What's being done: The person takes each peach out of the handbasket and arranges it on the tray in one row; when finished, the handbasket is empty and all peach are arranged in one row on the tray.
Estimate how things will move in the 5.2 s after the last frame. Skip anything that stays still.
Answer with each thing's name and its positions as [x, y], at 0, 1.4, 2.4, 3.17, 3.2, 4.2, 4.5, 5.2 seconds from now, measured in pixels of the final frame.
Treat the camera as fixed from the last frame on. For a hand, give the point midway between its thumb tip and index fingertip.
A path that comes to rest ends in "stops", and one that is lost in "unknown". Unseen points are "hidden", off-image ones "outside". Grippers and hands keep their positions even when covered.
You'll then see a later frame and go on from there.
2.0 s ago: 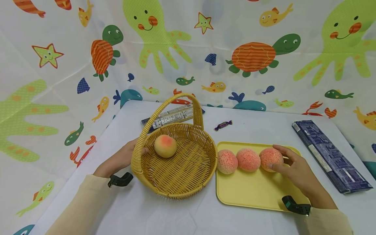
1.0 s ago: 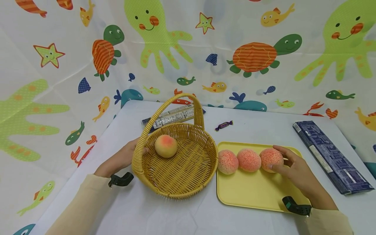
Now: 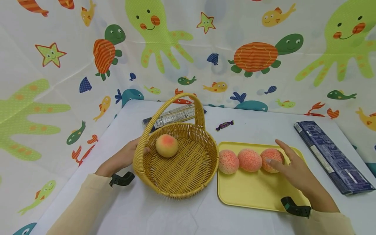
yellow peach with red blush: [167, 146] [167, 146] [166, 145] [168, 143] [168, 142] [196, 145] [207, 145] [238, 148]
right hand: [269, 148] [172, 130] [159, 142] [160, 141] [160, 140] [189, 142] [201, 142] [233, 144]

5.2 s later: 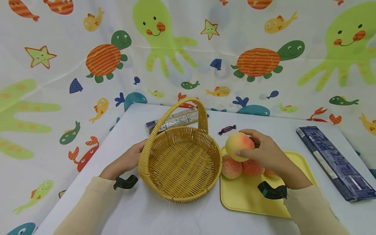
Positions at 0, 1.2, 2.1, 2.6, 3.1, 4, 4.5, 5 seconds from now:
yellow peach with red blush: [240, 147] [287, 152] [303, 156] [300, 161] [299, 162] [298, 164] stops
right hand: [234, 142] [285, 146] [301, 149] [300, 154] [298, 156] stops

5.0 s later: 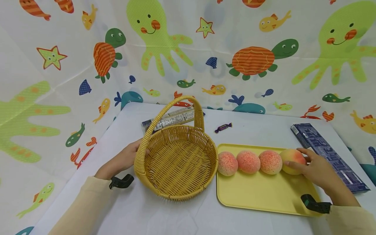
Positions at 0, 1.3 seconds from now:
left hand: [149, 147] [136, 137]

